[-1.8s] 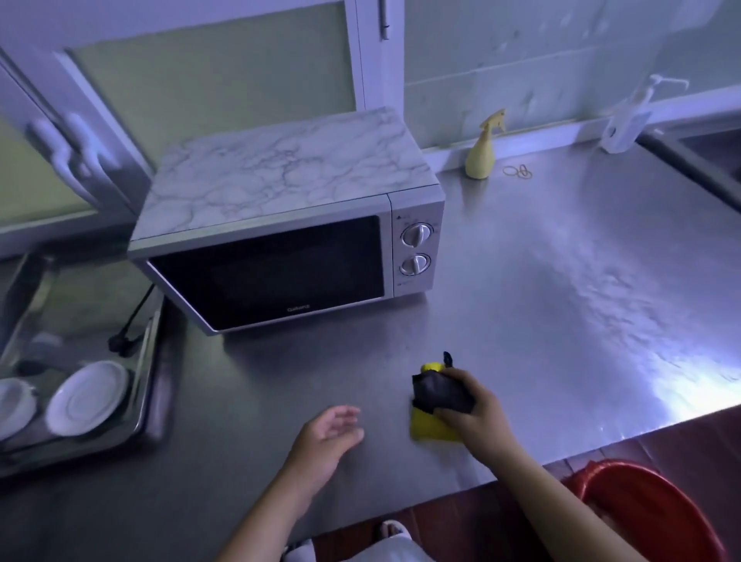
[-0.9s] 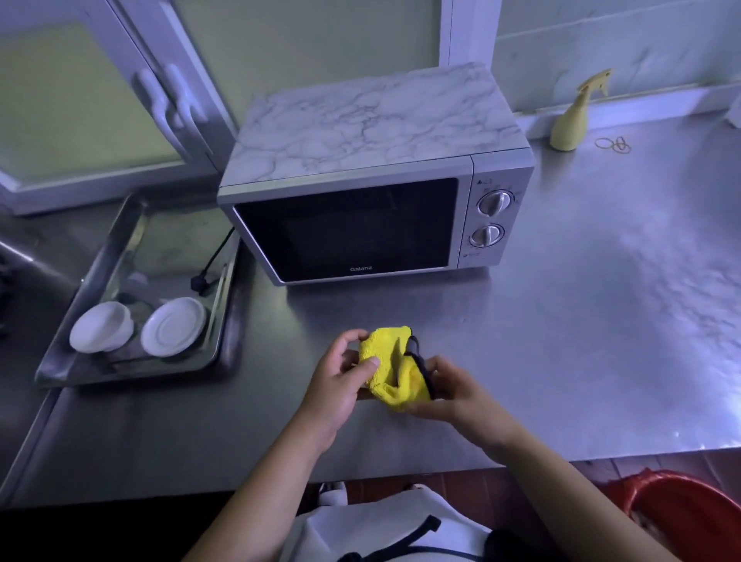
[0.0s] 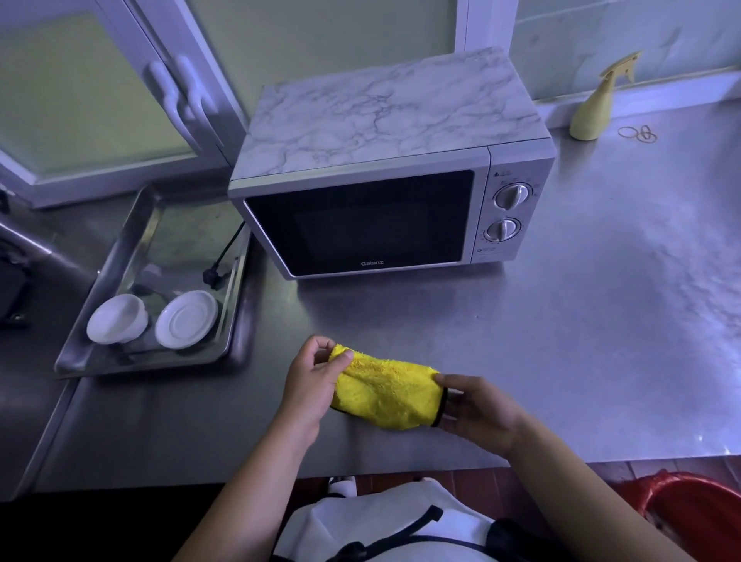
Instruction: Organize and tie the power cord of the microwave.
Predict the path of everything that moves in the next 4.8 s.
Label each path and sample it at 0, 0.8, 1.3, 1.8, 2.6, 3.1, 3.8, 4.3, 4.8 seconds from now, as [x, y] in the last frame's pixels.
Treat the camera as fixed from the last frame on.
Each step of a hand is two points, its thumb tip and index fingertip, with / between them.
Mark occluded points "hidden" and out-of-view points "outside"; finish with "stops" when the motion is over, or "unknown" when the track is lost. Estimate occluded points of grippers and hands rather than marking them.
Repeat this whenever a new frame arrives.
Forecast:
yellow cloth with black trim: [388, 390] [393, 385] [387, 378] [379, 396] [379, 402] [375, 412] [377, 409] [363, 405] [360, 403]
left hand: [351, 352]/[339, 353] [354, 380]/[350, 321] [325, 412]/[290, 351] [299, 423]/[307, 413] [381, 375]/[396, 354] [367, 398]/[399, 354] [351, 378]/[345, 366] [312, 394]/[315, 377] [306, 394]/[328, 385]
right hand: [431, 382]/[420, 384] [442, 347]/[450, 355] [425, 328]/[423, 326] [439, 395]/[446, 370] [443, 399]/[449, 393] [450, 416]/[440, 406] [471, 420]/[470, 407] [470, 422]/[458, 407] [443, 401]/[434, 403]

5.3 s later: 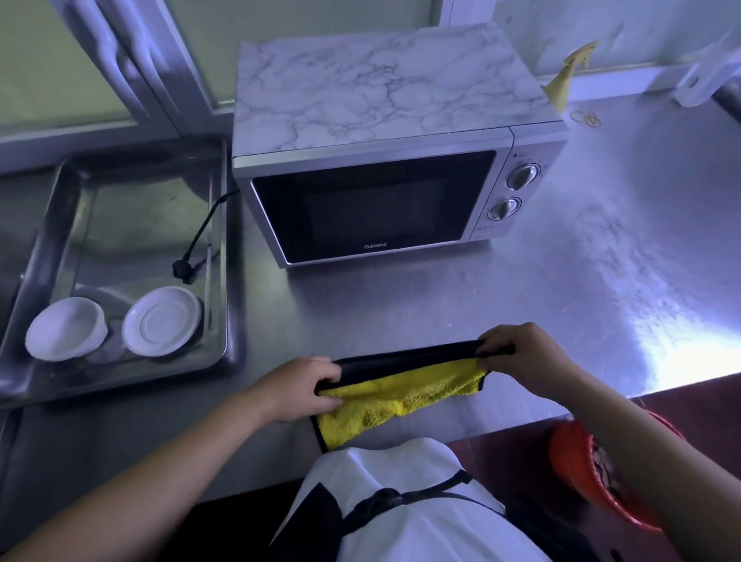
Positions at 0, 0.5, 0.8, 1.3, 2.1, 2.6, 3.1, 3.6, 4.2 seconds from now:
yellow cloth with black trim: [399, 386] [407, 350] [422, 370] [421, 396] [413, 388] [416, 390] [409, 352] [412, 389] [482, 394]
left hand: [341, 401]/[329, 390] [326, 369]/[319, 357] [325, 375]/[301, 371] [356, 355]/[347, 352] [351, 388]/[323, 354] [356, 386]/[351, 375] [412, 338]/[423, 318] [390, 329]/[395, 318] [449, 386]/[459, 355]
right hand: [482, 366]/[479, 363] [509, 349]/[508, 346] [519, 376]/[520, 369] [521, 352]/[504, 334] [486, 375]/[513, 356] [476, 379]/[475, 369] [412, 342]/[399, 316] [418, 375]/[411, 339] [524, 401]/[512, 381]

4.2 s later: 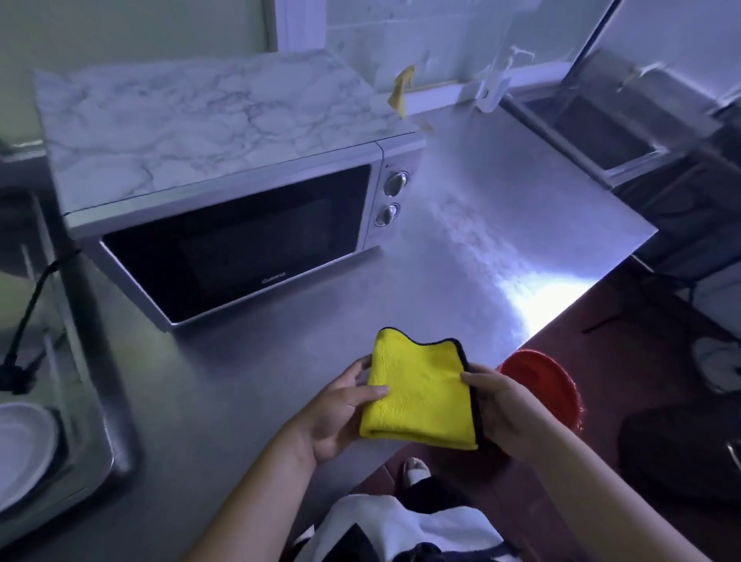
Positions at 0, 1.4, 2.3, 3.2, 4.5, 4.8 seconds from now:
yellow cloth with black trim: [421, 389] [487, 222] [458, 133] [460, 125] stops
left hand: [394, 394]/[392, 361] [483, 204]/[477, 189] [452, 146]/[441, 134] [457, 178]/[437, 156] [387, 230]/[384, 218] [284, 247]/[291, 221]
right hand: [458, 381]/[442, 367] [524, 196]/[516, 185] [477, 137]/[478, 129] [424, 125]/[418, 124] [465, 152]/[464, 147] [385, 95]/[376, 84]

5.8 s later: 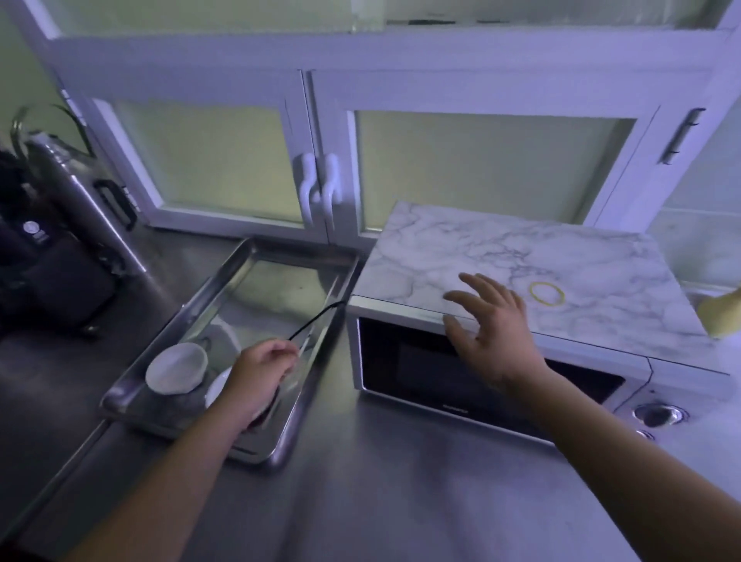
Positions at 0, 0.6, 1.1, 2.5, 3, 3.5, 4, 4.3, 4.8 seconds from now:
black power cord with plug: [315, 319] [343, 306] [364, 247] outside outside outside outside outside [645, 267]
left hand: [297, 361]/[300, 355] [313, 326]/[307, 332] [351, 250]/[348, 250] outside [542, 43]/[594, 44] [584, 361]/[606, 357] [637, 232]/[630, 246] [594, 202]/[603, 223] [632, 167]/[638, 176]
right hand: [446, 321]/[446, 304] [402, 269]/[414, 257] [401, 269]/[416, 257] [418, 245]/[414, 258] [640, 83]/[553, 131] outside outside outside outside

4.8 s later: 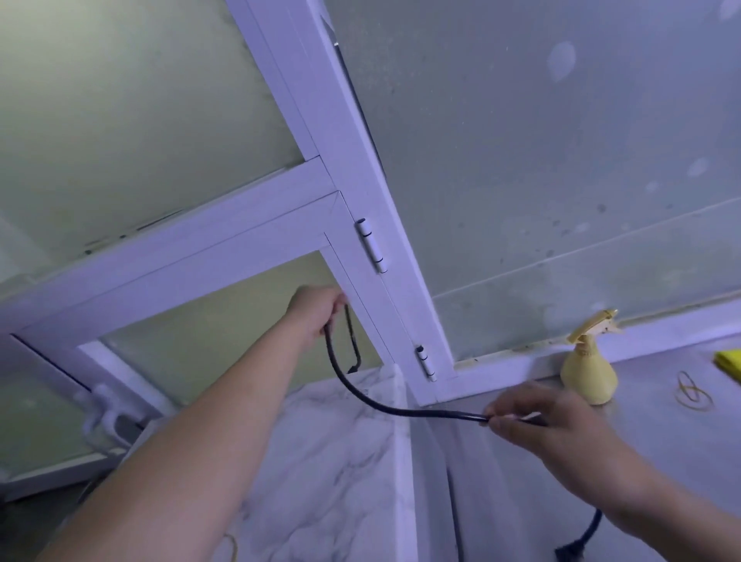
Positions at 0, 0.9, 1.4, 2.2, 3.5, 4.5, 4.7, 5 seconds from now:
black power cord with plug: [399, 411] outside hidden outside outside outside outside outside
left hand: [340, 296]/[347, 305] outside outside unknown
right hand: [488, 424]/[484, 422] outside unknown

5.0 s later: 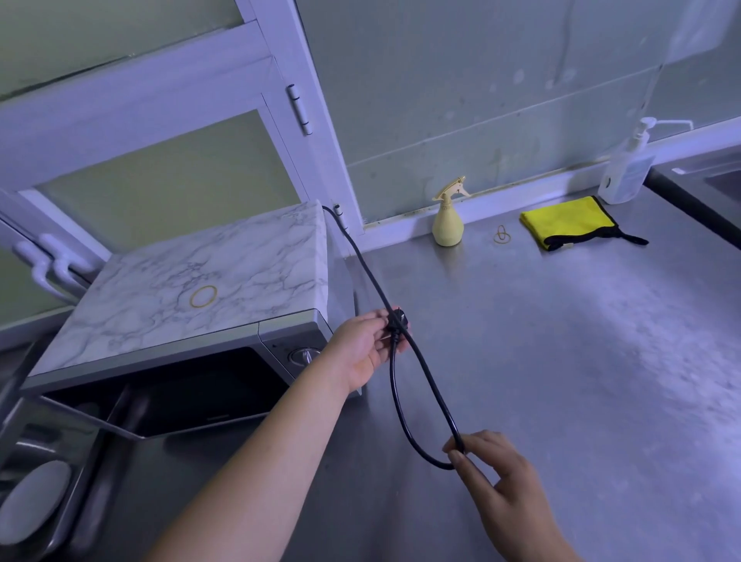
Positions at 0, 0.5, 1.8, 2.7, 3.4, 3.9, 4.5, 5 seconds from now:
black power cord with plug: [424, 369] [414, 370] [370, 328] [349, 301] [318, 251] [360, 221] [393, 260] [381, 251]
left hand: [385, 325]/[401, 314] [382, 301]/[390, 301] [357, 285]/[357, 287] [344, 353]/[348, 324] [362, 317]/[336, 337] [357, 216]/[359, 221] [398, 242]/[389, 245] [399, 262]/[396, 254]
right hand: [451, 458]/[442, 459] [438, 456]/[431, 464] [360, 300]/[354, 298] [352, 264]/[355, 272] [380, 249]/[374, 237] [380, 251]/[375, 249] [409, 267]/[397, 270] [363, 257]/[380, 258]

